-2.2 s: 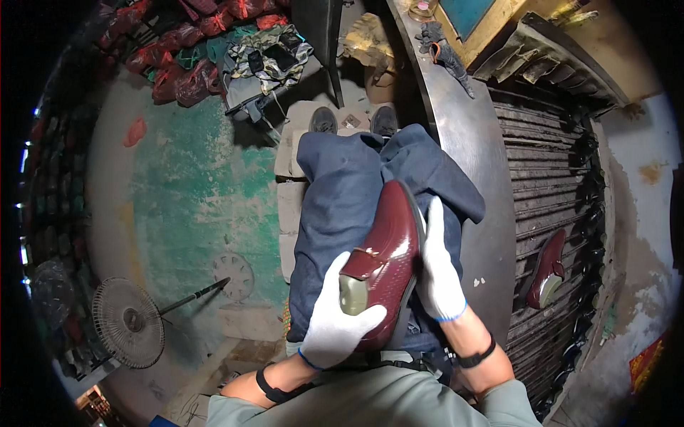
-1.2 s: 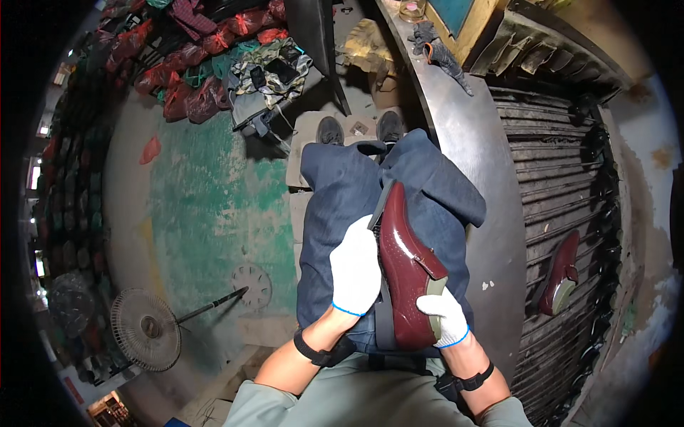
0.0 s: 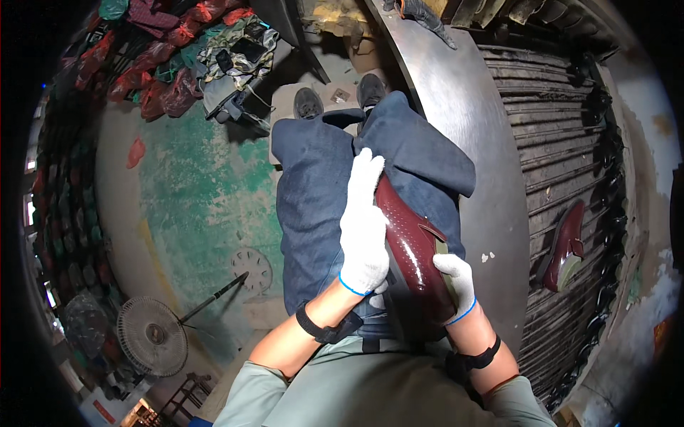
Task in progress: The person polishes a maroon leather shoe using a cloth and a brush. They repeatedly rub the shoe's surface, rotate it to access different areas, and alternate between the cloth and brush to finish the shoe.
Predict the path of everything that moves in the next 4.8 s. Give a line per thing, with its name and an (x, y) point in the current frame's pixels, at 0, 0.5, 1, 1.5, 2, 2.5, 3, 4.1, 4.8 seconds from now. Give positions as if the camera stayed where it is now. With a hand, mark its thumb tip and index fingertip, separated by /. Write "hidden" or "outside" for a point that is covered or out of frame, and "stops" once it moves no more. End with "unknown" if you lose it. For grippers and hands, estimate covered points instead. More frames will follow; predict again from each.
maroon leather loafer: (415, 254) (408, 248) (393, 242) (387, 217) (379, 190) (375, 224) (391, 205) hidden (562, 185)
left hand: (377, 212)/(378, 163) (381, 196)/(365, 152) (376, 252)/(355, 209) (345, 250)/(367, 225) (349, 224)/(376, 210) (377, 206)/(348, 132) (363, 159)/(343, 107) (363, 155)/(387, 152) (353, 232)/(360, 216)
right hand: (438, 257)/(395, 245) (420, 247)/(393, 238) (411, 249)/(391, 232) (391, 253)/(382, 215) (355, 278)/(410, 206) (367, 284)/(401, 228) (388, 275)/(422, 201) (536, 35)/(515, 22) (445, 236)/(444, 209)

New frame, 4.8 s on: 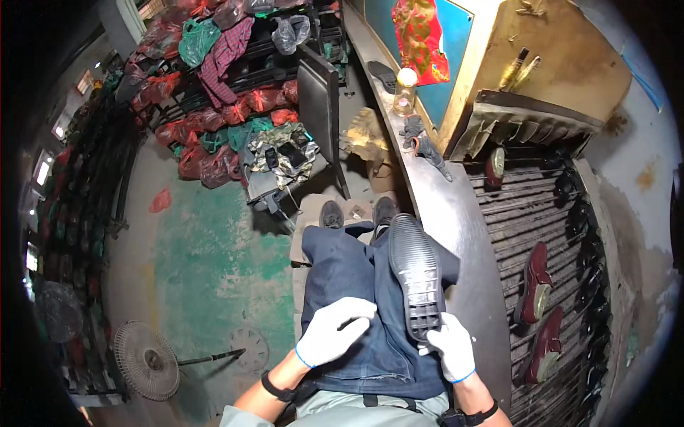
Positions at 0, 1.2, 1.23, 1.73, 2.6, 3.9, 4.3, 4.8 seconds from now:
maroon leather loafer: (495, 168) (495, 168) (495, 168) (495, 168) (495, 168) (495, 168) (496, 173) (510, 231)
black rubber shoe sole: (417, 278) (427, 260) (432, 258) (463, 273) (428, 295) (371, 295) (382, 274) (386, 279)
dark blue denim cloth: (369, 294) (369, 294) (369, 294) (368, 306) (366, 283) (395, 308) stops
left hand: (367, 323)/(373, 313) (328, 358)/(294, 327) (329, 360)/(296, 330) (309, 378)/(299, 379) (284, 228)/(284, 235) (361, 292)/(356, 278) (370, 242)/(373, 231) (367, 227)/(386, 219)
right hand: (432, 334)/(433, 316) (439, 260)/(449, 244) (447, 257)/(455, 244) (477, 269)/(476, 266) (441, 334)/(443, 321) (459, 236)/(472, 221) (488, 184)/(502, 180) (521, 262)/(492, 245)

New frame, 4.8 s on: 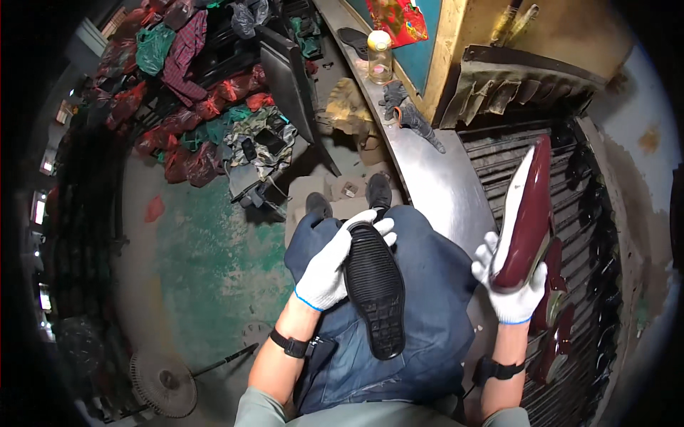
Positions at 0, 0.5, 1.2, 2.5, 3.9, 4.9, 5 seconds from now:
maroon leather loafer: (524, 219) (418, 313) (378, 328) (364, 307) (362, 294) (398, 304) (398, 304)
black rubber shoe sole: (375, 288) (355, 293) (342, 309) (338, 296) (410, 292) (420, 307) (420, 306)
left hand: (345, 230)/(371, 213) (317, 253)/(360, 225) (315, 266)/(368, 229) (359, 276)/(339, 229) (348, 293)/(363, 258) (373, 295)/(382, 265) (374, 295)/(382, 268)
right hand: (537, 254)/(502, 231) (402, 373)/(453, 304) (384, 374)/(420, 319) (370, 358)/(405, 301) (434, 306)/(427, 260) (448, 295)/(420, 265) (444, 295)/(419, 266)

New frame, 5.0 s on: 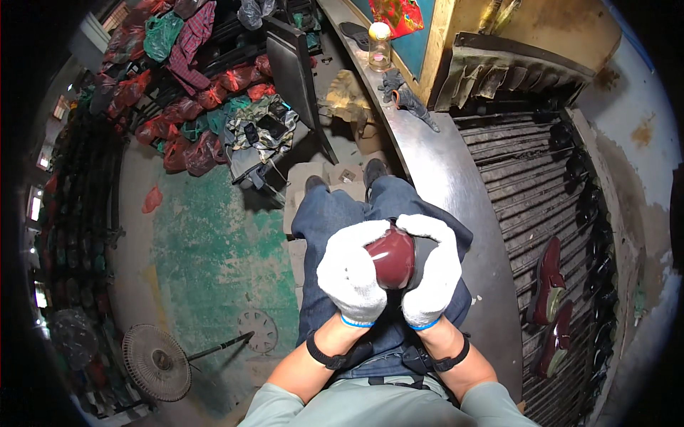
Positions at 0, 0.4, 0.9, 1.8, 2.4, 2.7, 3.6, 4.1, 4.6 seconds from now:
maroon leather loafer: (389, 257) (384, 280) (375, 293) (369, 291) (365, 287) (372, 275) (401, 275) stops
black rubber shoe sole: (413, 267) (407, 281) (400, 288) (398, 288) (390, 292) (399, 273) (376, 281) (371, 281) (376, 276)
left hand: (365, 251)/(374, 229) (366, 291)/(363, 259) (369, 297)/(379, 286) (367, 298)/(378, 284) (367, 315)/(375, 291) (383, 312)/(370, 286) (375, 249)/(365, 232) (354, 239)/(356, 232) (356, 235)/(362, 226)
right hand: (437, 253)/(411, 227) (422, 291)/(418, 250) (415, 304)/(407, 283) (414, 278)/(407, 259) (402, 231)/(382, 216) (391, 259)/(409, 215) (412, 299)/(394, 277) (403, 303)/(391, 272) (413, 288)/(395, 271)

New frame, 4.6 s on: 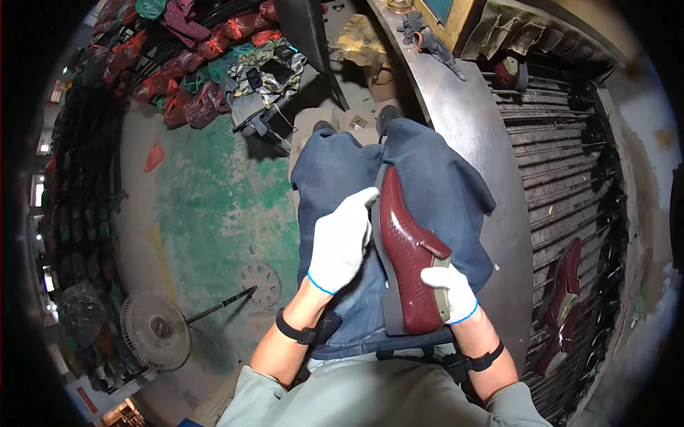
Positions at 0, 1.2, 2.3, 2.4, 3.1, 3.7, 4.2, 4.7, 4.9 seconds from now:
maroon leather loafer: (411, 256) (408, 243) (403, 192) (409, 192) (403, 207) (394, 189) (407, 222) (540, 188) (553, 194)
left hand: (364, 209)/(372, 195) (369, 240)/(368, 206) (377, 231)/(400, 224) (374, 218)/(402, 211) (406, 177)/(393, 133) (393, 155)/(380, 120) (403, 158)/(395, 135) (375, 134)/(391, 125) (370, 144)/(383, 133)
right hand: (426, 276)/(406, 250) (417, 257)/(401, 241) (384, 256)/(443, 201) (386, 256)/(448, 200) (388, 266)/(435, 210) (387, 263)/(431, 202) (408, 283)/(414, 207) (534, 204)/(545, 186) (550, 209)/(563, 201)

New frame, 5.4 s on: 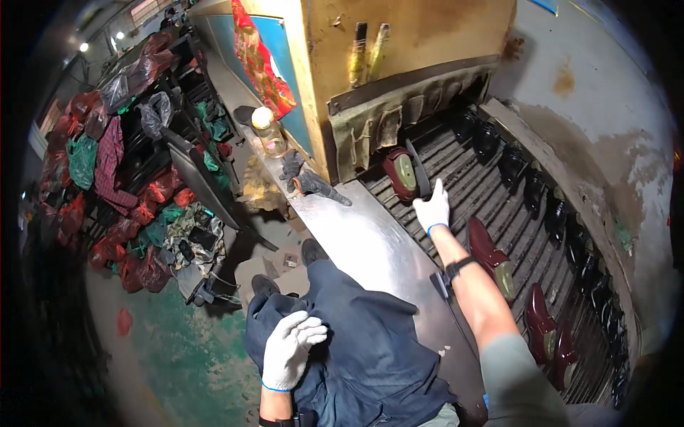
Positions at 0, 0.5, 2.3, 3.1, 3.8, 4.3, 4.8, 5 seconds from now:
maroon leather loafer: (401, 174) (401, 174) (386, 345) (312, 397) (304, 389) (282, 382) stops
black rubber shoe sole: (419, 171) (427, 234) (286, 368) (277, 394) (276, 388) (261, 386) hidden hidden
left hand: (295, 338)/(304, 314) (302, 331)/(314, 306) (243, 337)/(267, 296) (263, 364)/(283, 310) (292, 367)/(280, 311) (270, 348)/(253, 311) (263, 347)/(257, 316) (254, 350)/(241, 320)
right hand: (418, 200)/(441, 176) (423, 274)/(433, 248) (405, 383)/(395, 330) (354, 419)/(359, 363) (339, 415)/(348, 362) (326, 412)/(326, 361) (321, 414)/(318, 362) (314, 414)/(310, 356)

